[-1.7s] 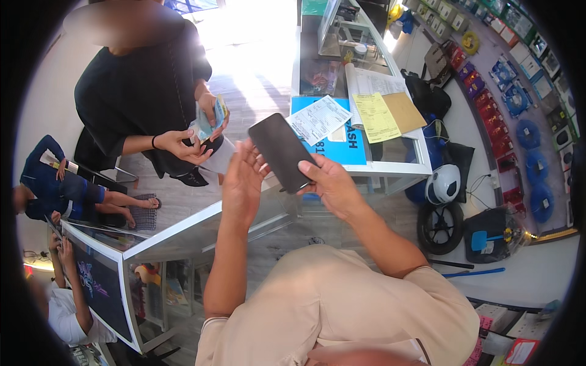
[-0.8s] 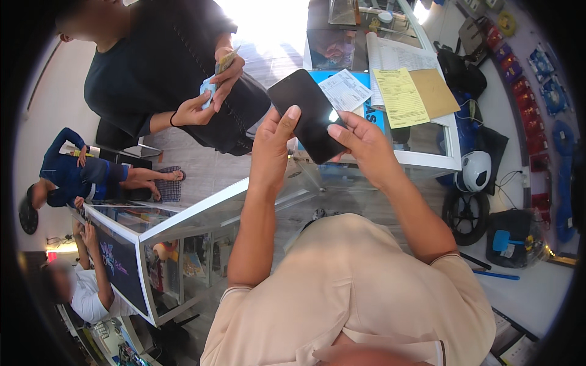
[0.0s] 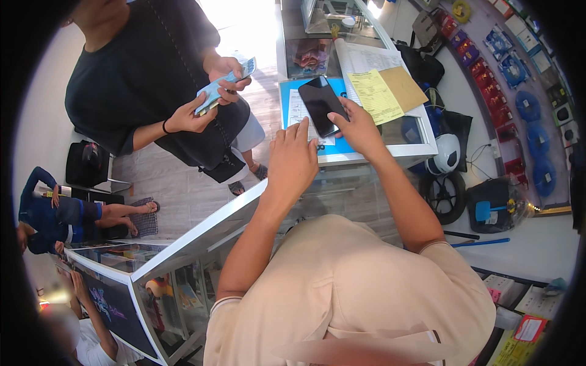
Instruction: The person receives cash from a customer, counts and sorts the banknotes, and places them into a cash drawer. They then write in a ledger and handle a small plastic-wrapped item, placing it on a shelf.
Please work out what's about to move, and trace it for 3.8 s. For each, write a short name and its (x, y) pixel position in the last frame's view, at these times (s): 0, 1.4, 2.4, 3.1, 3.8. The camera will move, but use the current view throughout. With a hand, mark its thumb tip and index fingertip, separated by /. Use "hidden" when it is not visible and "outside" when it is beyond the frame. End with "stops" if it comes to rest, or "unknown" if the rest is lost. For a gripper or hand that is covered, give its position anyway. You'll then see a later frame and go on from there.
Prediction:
bunch of mostly blue banknotes: hidden (342, 92) (352, 151) (364, 202) (355, 354)
left hand: (315, 143)/(305, 122) (350, 86)/(334, 93) (349, 145)/(335, 138) (358, 204)/(323, 190) outside/(332, 362)
right hand: (328, 114)/(332, 104) (394, 109)/(383, 86) (363, 143)/(347, 143) (382, 190)/(370, 209) (366, 343)/(341, 353)

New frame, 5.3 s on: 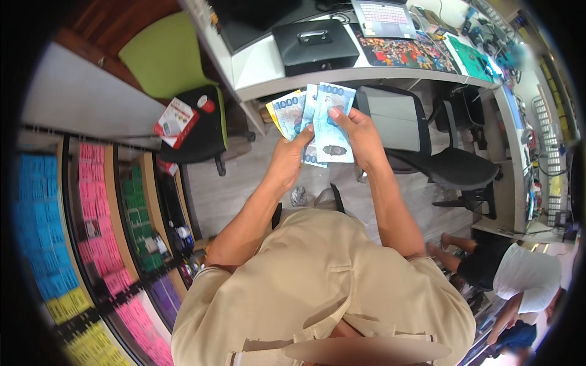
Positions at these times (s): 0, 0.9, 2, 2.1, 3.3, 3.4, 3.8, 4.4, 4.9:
bunch of mostly blue banknotes: (314, 122) (268, 7) (291, 51) (294, 49) (261, 46) (261, 45) (270, 38) (294, 26) (297, 23)
left hand: (312, 127)/(317, 122) (271, 3)/(270, 12) (294, 51)/(302, 53) (299, 48)/(306, 50) (273, 45)/(265, 47) (273, 45)/(265, 46) (282, 40)/(277, 40) (302, 23)/(305, 29) (303, 19)/(309, 24)
right hand: (328, 112)/(321, 114) outside/(357, 10) (346, 46)/(346, 47) (342, 46)/(343, 45) (327, 59)/(330, 60) (331, 58)/(334, 59) (350, 41)/(351, 42) (327, 22)/(325, 23) (324, 16)/(318, 16)

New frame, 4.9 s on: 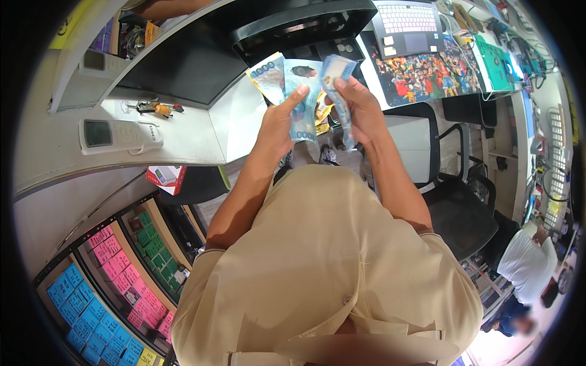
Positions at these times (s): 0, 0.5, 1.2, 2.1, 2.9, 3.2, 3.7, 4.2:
bunch of mostly blue banknotes: (295, 91) (305, 109) (312, 99) (305, 107) (392, 100) (397, 111) (382, 118) (296, 80)
bunch of yellow banknotes: (322, 110) hidden hidden hidden (316, 111) (322, 116) (338, 86) (345, 85)
left hand: (304, 87)/(313, 83) (304, 97)/(308, 95) (298, 86)/(299, 85) (279, 87)/(291, 82) (310, 115)/(298, 115) (308, 117)/(300, 108) (353, 98)/(351, 92) (298, 68)/(298, 45)
right hand: (339, 80)/(327, 73) (316, 99)/(310, 90) (328, 89)/(320, 80) (318, 111)/(313, 101) (394, 91)/(386, 87) (396, 103)/(388, 97) (385, 99)/(374, 94) (329, 92)/(312, 92)

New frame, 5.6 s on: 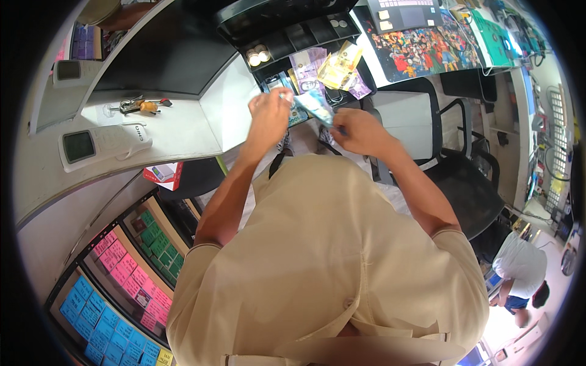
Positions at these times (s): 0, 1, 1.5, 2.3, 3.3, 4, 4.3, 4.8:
bunch of mostly blue banknotes: (313, 106) (286, 89) (297, 102) stops
bunch of yellow banknotes: (340, 65) (339, 67) (347, 72) (360, 85) (311, 72) (285, 105) (248, 111) (273, 94)
bunch of purple banknotes: (308, 68) (308, 68) (308, 68) (308, 68) (308, 68) (308, 68) (309, 78) (334, 80)
left hand: (289, 97)/(288, 94) (309, 124)/(301, 114) (314, 85)/(305, 75) (350, 83)/(338, 90) (302, 72)/(297, 71) (279, 87)/(284, 79) (240, 96)/(256, 86) (285, 86)/(287, 85)
right hand: (334, 131)/(340, 129) (346, 77)/(347, 66) (360, 61)/(360, 59) (365, 73)/(355, 70) (335, 73)/(350, 42) (289, 97)/(289, 98) (317, 74)/(331, 66) (331, 81)/(324, 80)

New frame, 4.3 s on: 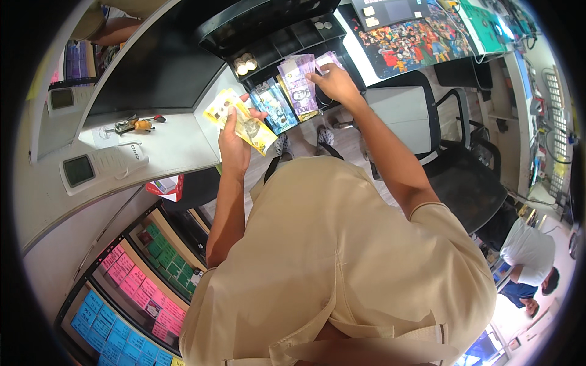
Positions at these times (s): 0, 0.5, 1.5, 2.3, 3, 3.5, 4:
bunch of yellow banknotes: (240, 121) (254, 108) (318, 92) (313, 97) (276, 103) (268, 109) (291, 87)
bunch of purple banknotes: (299, 82) (322, 83) (369, 84) (366, 61) stops
left hand: (231, 107)/(246, 95) (273, 93)/(277, 91) (291, 84)/(292, 78) (283, 94)/(285, 82) (228, 90)/(214, 77) (248, 82)/(239, 75) (275, 90)/(276, 86)
right hand: (307, 78)/(321, 68) (319, 83)/(313, 84) (367, 84)/(357, 81) (301, 87)/(298, 92) (278, 112)/(272, 113) (284, 134)/(289, 121) (302, 101)/(304, 100)

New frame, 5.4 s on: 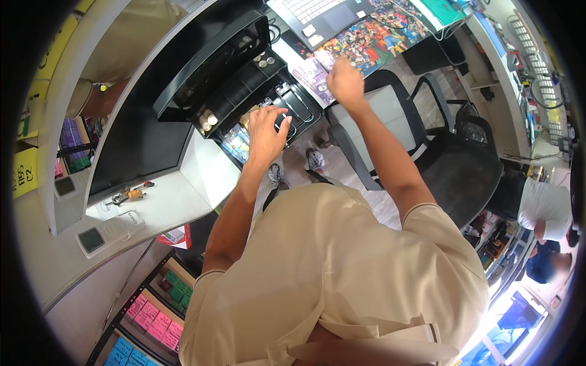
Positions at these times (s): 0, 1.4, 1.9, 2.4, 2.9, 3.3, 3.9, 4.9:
bunch of purple banknotes: (316, 76) (263, 116) (289, 110) (313, 115) (308, 112) (296, 103) (296, 103) hidden
black cash box lid: (212, 69) (212, 69) (212, 69) (212, 69) (212, 69) (212, 69) (211, 66) (280, 126)
left hand: (288, 121)/(284, 112) (243, 98)/(230, 87) (253, 101)/(254, 92) (297, 81)/(298, 95) (309, 105)/(305, 105) (276, 145)/(271, 127) (266, 143)/(259, 131) (319, 169)/(325, 150)
right hand: (330, 74)/(336, 68) (281, 122)/(278, 131) (308, 134)/(317, 129) (329, 127)/(338, 128) (313, 124)/(320, 116) (307, 111)/(306, 108) (210, 64)/(199, 53) (362, 220)/(364, 212)

